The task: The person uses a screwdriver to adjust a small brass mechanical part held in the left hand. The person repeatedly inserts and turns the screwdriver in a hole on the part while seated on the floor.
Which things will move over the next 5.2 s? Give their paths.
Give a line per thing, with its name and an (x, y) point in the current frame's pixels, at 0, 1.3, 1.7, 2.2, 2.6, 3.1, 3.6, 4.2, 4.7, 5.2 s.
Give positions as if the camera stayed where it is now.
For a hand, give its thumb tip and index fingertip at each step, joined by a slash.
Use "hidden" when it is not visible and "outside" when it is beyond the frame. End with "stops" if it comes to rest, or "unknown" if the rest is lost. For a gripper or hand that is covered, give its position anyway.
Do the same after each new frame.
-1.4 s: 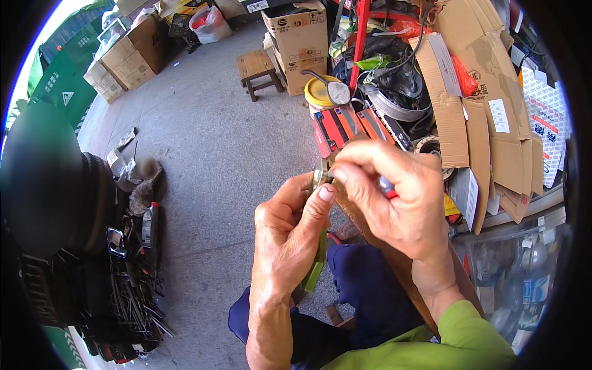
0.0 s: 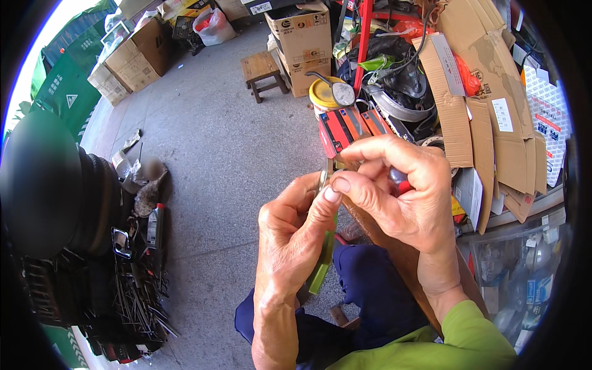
red-handled screwdriver: (400, 180) (387, 202) (394, 176) (388, 209) (399, 190) (402, 177) (404, 177) (394, 200) (394, 192) (397, 182)
right hand: (344, 181)/(352, 163) (340, 188)/(342, 179) (348, 158)/(351, 145) (345, 187)/(350, 182) (348, 179)/(351, 167) (354, 163)/(361, 154) (351, 165)/(359, 150) (339, 189)/(345, 177) (344, 179)/(349, 166) (351, 165)/(356, 156)

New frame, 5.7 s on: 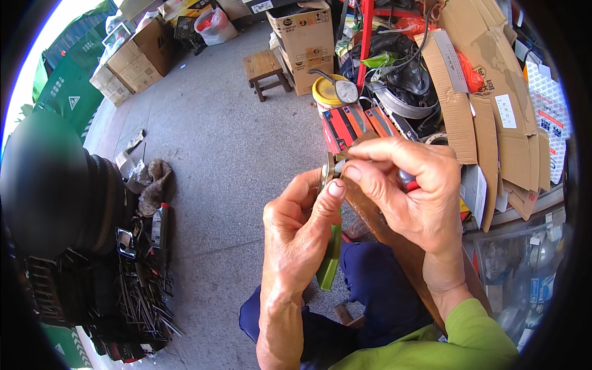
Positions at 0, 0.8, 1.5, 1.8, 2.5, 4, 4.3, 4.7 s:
green side mirror with brass mount: (331, 253) (337, 251) (337, 243) (353, 210) (365, 218) (351, 247) (351, 247) (342, 244)
red-handled screwdriver: (408, 180) (404, 168) (422, 178) (418, 149) (421, 138) (454, 185) (451, 187) (457, 200)
left hand: (342, 180)/(341, 175) (342, 182)/(341, 172) (316, 174)/(329, 165) (248, 173)/(276, 152) (246, 171)/(287, 147) (292, 182)/(311, 211) (291, 181)/(311, 211) (295, 178)/(312, 202)
right hand: (354, 171)/(359, 158) (357, 150)/(359, 146) (368, 163)/(369, 154) (375, 125)/(370, 126) (401, 143)/(412, 108) (543, 189)/(540, 124) (538, 192)/(536, 126) (532, 240)/(554, 149)

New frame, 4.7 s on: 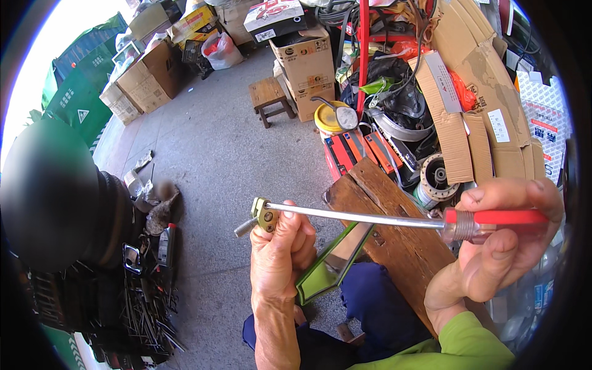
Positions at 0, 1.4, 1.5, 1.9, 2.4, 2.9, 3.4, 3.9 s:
green side mirror with brass mount: (331, 263) (332, 263) (326, 262) (325, 265) (323, 264) (316, 258) stops
red-handled screwdriver: (424, 223) (420, 208) (429, 208) (413, 238) (401, 250) (405, 240) (392, 248) (394, 233)
left hand: (290, 207)/(305, 227) (285, 203)/(303, 221) (278, 202)/(297, 220) (270, 208)/(289, 222) (273, 204)/(293, 223) (278, 202)/(285, 231) (274, 202)/(287, 227) (271, 199)/(287, 224)
right hand: (499, 254)/(527, 165) (496, 214)/(513, 163) (511, 221)/(523, 170) (487, 263)/(513, 186) (460, 292)/(504, 213) (467, 270)/(501, 199) (450, 265)/(488, 205) (446, 251)/(486, 202)

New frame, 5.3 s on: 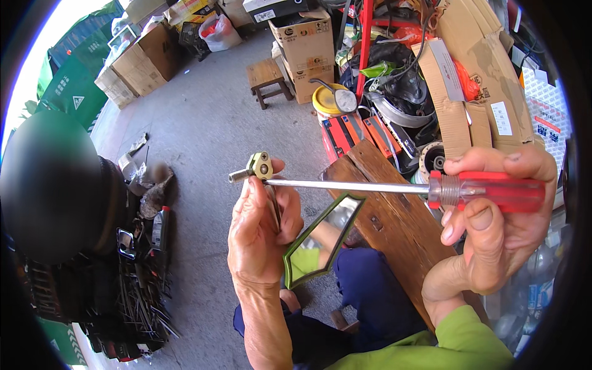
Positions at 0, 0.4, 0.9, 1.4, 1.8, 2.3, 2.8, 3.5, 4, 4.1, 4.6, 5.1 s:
green side mirror with brass mount: (317, 242) (320, 239) (316, 241) (315, 247) (305, 245) (320, 252) (332, 255) (327, 254) (322, 252) (321, 252) (317, 255) (322, 258)
red-handled screwdriver: (416, 189) (424, 194) (409, 213) (408, 214) (439, 176) (415, 181) (432, 196) (424, 198) (425, 192) (427, 200) (420, 220) (424, 225)
left hand: (247, 178)/(277, 161) (265, 176)/(285, 158) (258, 174)/(282, 180) (253, 171)/(282, 190) (241, 176)/(258, 198) (273, 179)/(283, 197) (271, 182)/(287, 179) (270, 184)/(286, 180) (277, 183)/(288, 187) (280, 184)/(290, 187) (290, 189)/(294, 192) (293, 190)/(296, 192)
right hand: (477, 202)/(511, 140) (473, 216)/(515, 152) (445, 223)/(487, 170) (449, 219)/(483, 168) (495, 216)/(532, 164) (463, 226)/(512, 163) (490, 253)/(530, 179) (486, 220)/(521, 161) (491, 199)/(514, 154) (494, 217)/(520, 156) (478, 264)/(528, 190) (461, 269)/(525, 208)

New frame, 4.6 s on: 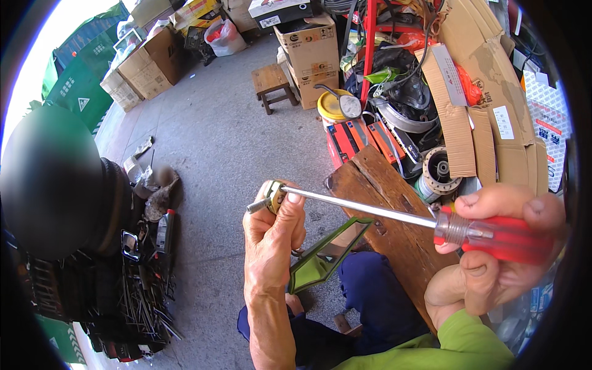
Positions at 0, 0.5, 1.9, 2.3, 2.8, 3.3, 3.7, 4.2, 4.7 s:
green side mirror with brass mount: (325, 256) (329, 260) (329, 261) (330, 262) (335, 259) (334, 256) (313, 252) (323, 258) (317, 258)
red-handled screwdriver: (426, 222) (429, 227) (427, 229) (430, 214) (432, 185) (439, 180) (450, 174) (428, 206) (416, 229)
left hand: (300, 191)/(304, 195) (302, 192)/(306, 195) (304, 193)/(309, 198) (306, 191)/(310, 202) (300, 189)/(307, 174) (282, 188)/(294, 161) (254, 187)/(272, 162) (253, 189)/(274, 161) (253, 191)/(275, 165)
right hand: (481, 263)/(530, 192) (464, 267)/(526, 210) (507, 245)/(526, 187) (491, 233)/(512, 177) (488, 201)/(505, 159) (510, 206)/(514, 159) (523, 205)/(532, 157) (486, 248)/(529, 158) (461, 269)/(523, 193)

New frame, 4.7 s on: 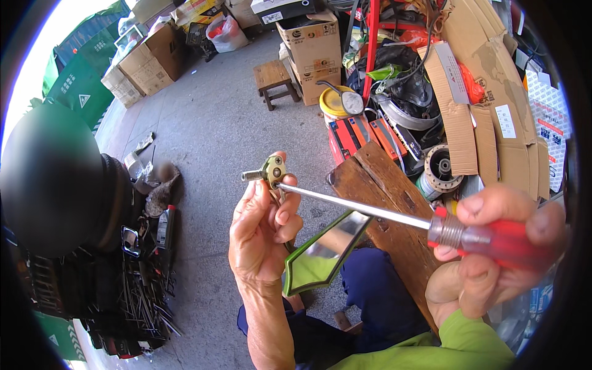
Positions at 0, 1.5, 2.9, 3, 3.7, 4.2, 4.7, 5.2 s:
green side mirror with brass mount: (320, 253) (329, 256) (335, 257) (334, 256) (331, 253) (337, 252) (338, 259) (331, 249)
red-handled screwdriver: (424, 224) (427, 218) (435, 216) (437, 216) (429, 222) (436, 188) (439, 174) (433, 192)
left hand: (256, 184)/(279, 159) (274, 176)/(296, 164) (266, 174)/(299, 192) (270, 174)/(299, 193) (254, 172)/(294, 202) (270, 176)/(307, 183) (273, 200)/(300, 162) (252, 181)/(293, 196)
right hand: (468, 264)/(529, 190) (469, 255)/(524, 189) (494, 247)/(537, 186) (494, 246)/(536, 186) (469, 271)/(527, 203) (496, 206)/(526, 150) (532, 168)/(522, 133) (505, 193)/(518, 141)

